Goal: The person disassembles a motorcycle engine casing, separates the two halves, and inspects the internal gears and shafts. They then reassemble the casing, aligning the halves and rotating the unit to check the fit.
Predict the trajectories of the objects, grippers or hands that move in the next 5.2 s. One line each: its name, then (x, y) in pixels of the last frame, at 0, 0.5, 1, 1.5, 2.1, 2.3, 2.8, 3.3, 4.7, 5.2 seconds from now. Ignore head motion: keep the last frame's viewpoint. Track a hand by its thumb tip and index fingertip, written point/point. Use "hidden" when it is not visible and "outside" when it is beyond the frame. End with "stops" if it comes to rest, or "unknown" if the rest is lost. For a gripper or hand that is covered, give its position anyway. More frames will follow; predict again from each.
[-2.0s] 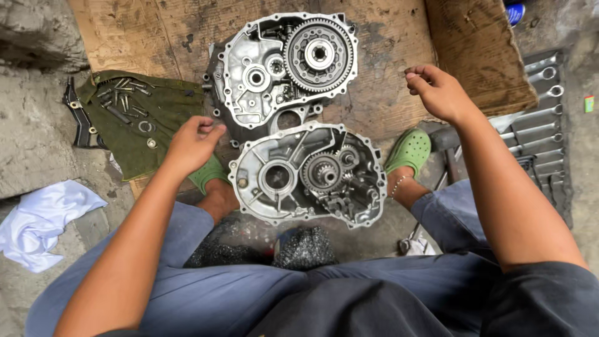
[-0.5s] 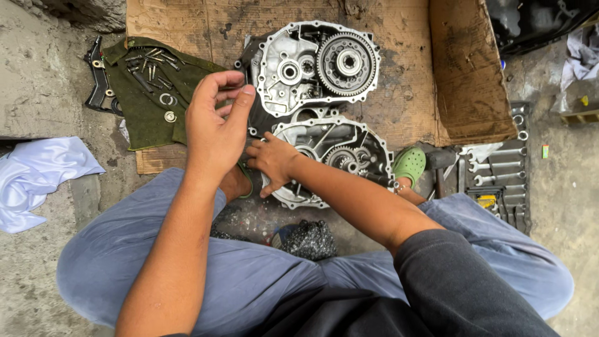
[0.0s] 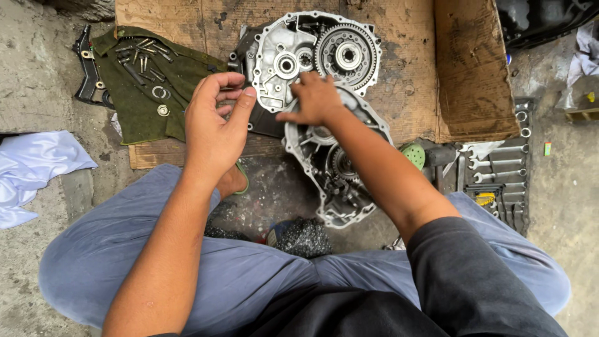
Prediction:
aluminium casing half with gear shafts: (337, 157) (360, 155) (363, 158) (367, 163) (368, 170) (369, 170) (362, 175) (359, 176) (322, 170) (323, 176)
left hand: (253, 91)/(243, 80) (283, 122)/(273, 112) (280, 147)/(275, 155) (297, 145)/(297, 152) (296, 158)/(302, 173) (300, 159)/(312, 167) (302, 141)/(298, 146) (311, 140)/(303, 145) (261, 143)/(253, 145) (271, 144)/(259, 141)
right hand: (277, 119)/(297, 92) (382, 77)/(408, 85) (410, 93)/(436, 96) (430, 116)/(427, 123) (427, 119)/(426, 127) (427, 121)/(423, 135) (433, 150)/(423, 167) (423, 154)/(415, 172) (390, 141)/(386, 157) (390, 150)/(389, 167)

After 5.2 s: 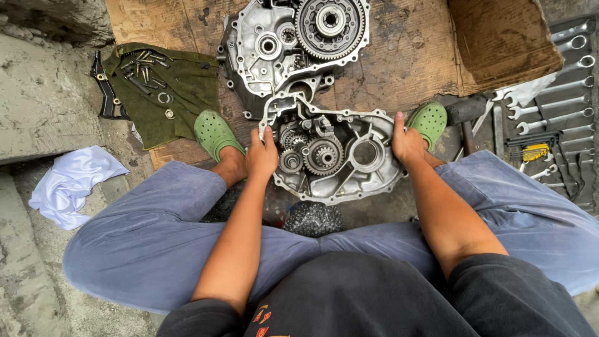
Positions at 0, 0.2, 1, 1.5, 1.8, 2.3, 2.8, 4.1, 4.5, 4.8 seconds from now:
left hand: (269, 128)/(260, 128) (269, 130)/(261, 131) (271, 133)/(266, 138) (269, 123)/(263, 130) (273, 132)/(256, 115) (302, 155)/(307, 139) (305, 158)/(309, 144) (327, 134)/(303, 153) (332, 143)/(304, 156) (310, 124)/(309, 147)
right hand: (399, 113)/(406, 132) (399, 113)/(406, 132) (404, 102)/(414, 120) (404, 109)/(408, 130) (403, 107)/(407, 126) (404, 108)/(408, 127) (403, 107)/(410, 126) (402, 102)/(410, 123) stops

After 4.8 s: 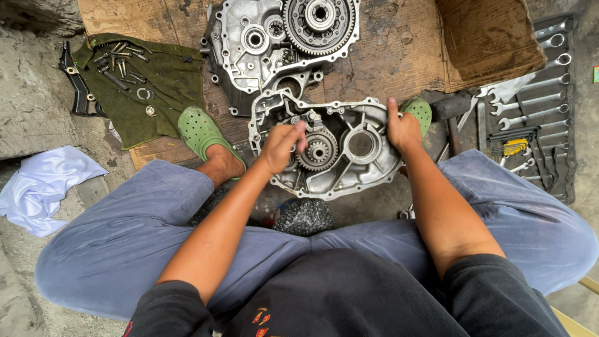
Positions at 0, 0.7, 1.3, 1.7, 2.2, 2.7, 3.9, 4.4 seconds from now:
left hand: (300, 122)/(298, 145) (290, 124)/(295, 116) (294, 123)/(295, 116) (291, 122)/(292, 115) (291, 121)/(292, 113) (292, 118)/(291, 110) (283, 108)/(281, 112) (284, 89)/(287, 101)
right hand: (391, 100)/(401, 118) (389, 98)/(397, 116) (389, 98)/(397, 118) (388, 98)/(396, 117) (386, 95)/(396, 115) (385, 94)/(391, 112) (314, 118)/(317, 113) (310, 113)/(311, 109)

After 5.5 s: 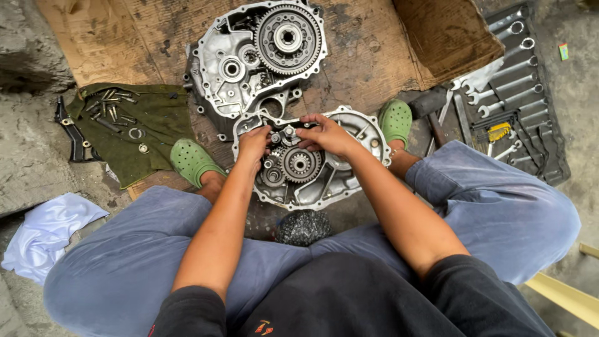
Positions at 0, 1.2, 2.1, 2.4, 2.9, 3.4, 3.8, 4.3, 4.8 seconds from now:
right hand: (299, 132)/(300, 122) (295, 130)/(295, 130) (294, 130)/(293, 129) stops

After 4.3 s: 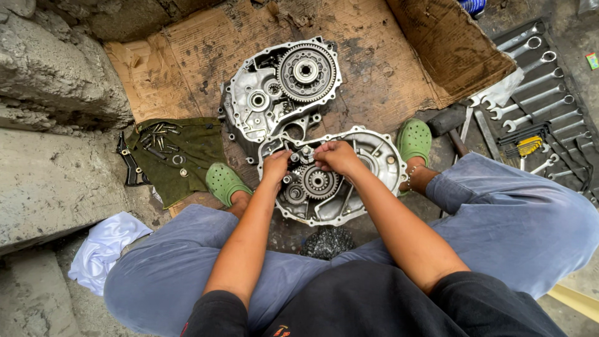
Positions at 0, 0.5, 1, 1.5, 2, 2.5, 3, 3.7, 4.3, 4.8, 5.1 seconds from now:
left hand: (293, 145)/(295, 146) (294, 144)/(296, 145) (293, 144)/(296, 143) (277, 142)/(274, 140) (261, 145)/(257, 141) (262, 145)/(258, 140) (262, 145)/(259, 140) (254, 164)/(271, 170) (258, 168)/(283, 165) (264, 185)/(281, 179) (268, 183)/(281, 175)
right hand: (312, 154)/(313, 154) (310, 152)/(311, 154) (310, 151)/(310, 154) (352, 109)/(350, 111) (373, 103)/(372, 106) (376, 103)/(373, 106) (374, 103)/(372, 106) (372, 122)/(375, 131) (367, 134)/(382, 137) (367, 131)/(383, 133) (366, 128)/(376, 138)

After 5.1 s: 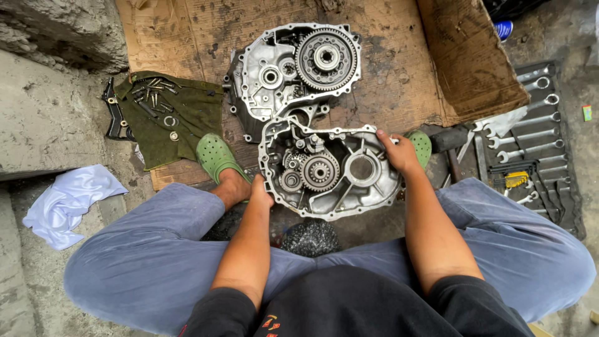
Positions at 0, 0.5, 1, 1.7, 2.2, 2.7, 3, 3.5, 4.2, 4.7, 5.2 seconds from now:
aluminium casing half with gear shafts: (330, 169) (331, 169) (329, 166) (320, 157) (321, 163) (318, 163) (313, 156) (313, 127) (316, 121) (317, 113) (315, 121)
left hand: (264, 164)/(278, 159) (264, 163)/(278, 155) (262, 172)/(275, 160) (239, 162)/(252, 165) (240, 165)/(254, 166) (230, 156)/(250, 153) (226, 162)/(239, 154) (227, 135)/(247, 132) (244, 119)/(252, 134) (235, 95)/(245, 115) (210, 125)/(216, 132)
right hand: (376, 129)/(382, 142) (378, 127)/(386, 136) (378, 126)/(388, 138) (372, 126)/(367, 143) (369, 129)/(366, 140) (390, 130)/(372, 143) (402, 120)/(367, 130) (441, 96)/(390, 103) (445, 76)/(405, 86) (431, 73)/(392, 74) (415, 72)/(390, 76)

